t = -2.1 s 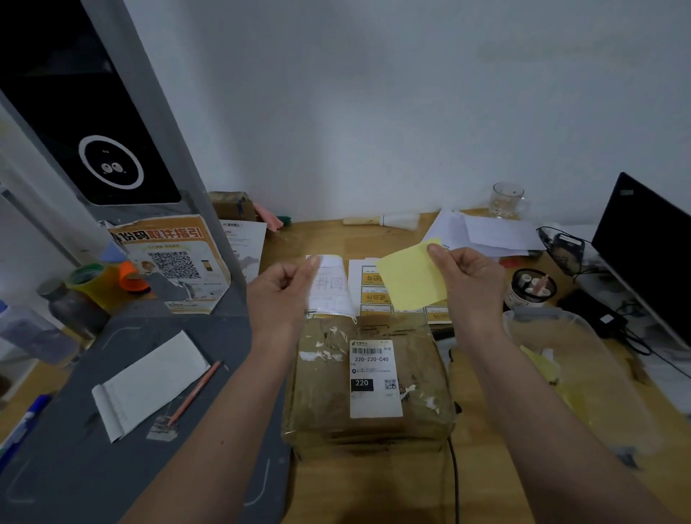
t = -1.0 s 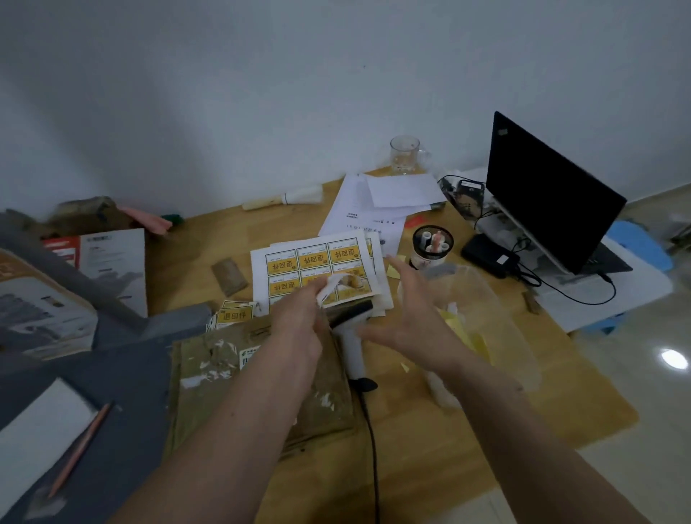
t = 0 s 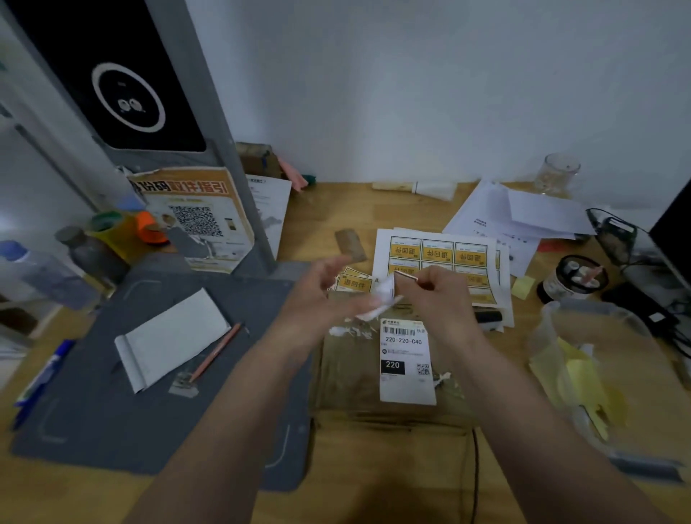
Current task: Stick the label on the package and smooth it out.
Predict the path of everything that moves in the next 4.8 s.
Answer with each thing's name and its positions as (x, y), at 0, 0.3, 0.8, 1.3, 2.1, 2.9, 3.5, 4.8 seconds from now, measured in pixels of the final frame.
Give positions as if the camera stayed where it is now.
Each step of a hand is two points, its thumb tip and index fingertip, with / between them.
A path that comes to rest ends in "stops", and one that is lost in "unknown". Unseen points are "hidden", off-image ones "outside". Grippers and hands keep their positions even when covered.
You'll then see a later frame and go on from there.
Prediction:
yellow and white return label: (380, 296) (367, 303) (351, 317) (332, 299) (358, 302) (346, 278) (347, 307) (349, 317)
left hand: (380, 301)/(356, 260) (374, 330)/(359, 280) (333, 301)/(332, 310) (345, 309)/(310, 284) (361, 305)/(362, 278) (338, 284)/(336, 282) (325, 286)/(331, 304) (329, 314)/(315, 324)
right hand: (395, 276)/(405, 294) (379, 292)/(388, 299) (369, 323)/(369, 297) (369, 315)/(352, 284) (369, 312)/(355, 284) (335, 291)/(357, 287) (364, 314)/(359, 309) (355, 326)/(368, 321)

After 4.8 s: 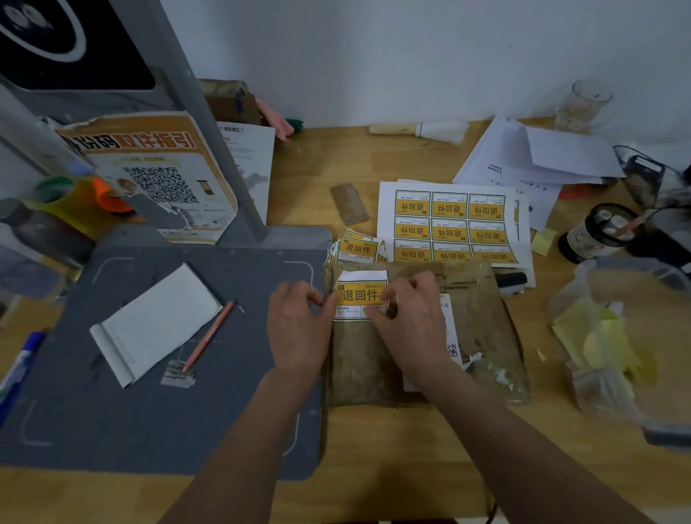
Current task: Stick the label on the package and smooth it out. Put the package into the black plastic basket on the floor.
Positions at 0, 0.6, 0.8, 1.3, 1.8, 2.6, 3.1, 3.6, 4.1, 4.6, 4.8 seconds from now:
yellow and white return label: (361, 295) (363, 297) (365, 296) (357, 298) (367, 288) (362, 295) (366, 300) (364, 296) (434, 193) (620, 212) (689, 247)
taped brown cardboard package: (424, 333) (424, 333) (424, 333) (424, 333) (424, 333) (424, 333) (420, 338) (419, 334) (482, 262) (630, 298) (674, 346)
left hand: (337, 293)/(321, 306) (347, 318)/(350, 302) (353, 324)/(353, 288) (352, 316)/(335, 273) (318, 322)/(300, 288) (364, 306)/(341, 264) (352, 286)/(351, 292) (342, 306)/(331, 316) (366, 206)/(382, 237) (531, 210)/(556, 240) (587, 234)/(596, 271)
right hand: (369, 304)/(383, 298) (385, 308)/(377, 301) (373, 332)/(361, 306) (362, 326)/(357, 298) (326, 319)/(328, 276) (363, 343)/(370, 290) (463, 292)/(451, 289) (499, 323)/(484, 326) (593, 260)/(576, 246) outside outside

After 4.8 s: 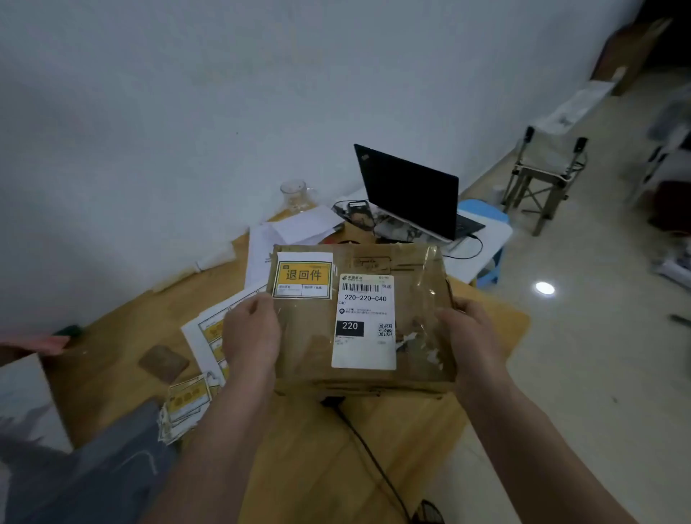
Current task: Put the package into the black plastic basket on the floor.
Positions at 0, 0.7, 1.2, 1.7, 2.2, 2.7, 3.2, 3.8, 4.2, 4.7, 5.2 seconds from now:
yellow and white return label: (303, 274) (656, 327) outside outside outside outside outside outside outside outside outside
taped brown cardboard package: (361, 318) outside outside outside outside outside outside outside outside outside outside
left hand: (261, 298)/(279, 314) (573, 329)/(597, 357) outside outside outside outside outside outside outside outside outside
right hand: (436, 312)/(436, 301) outside outside unknown

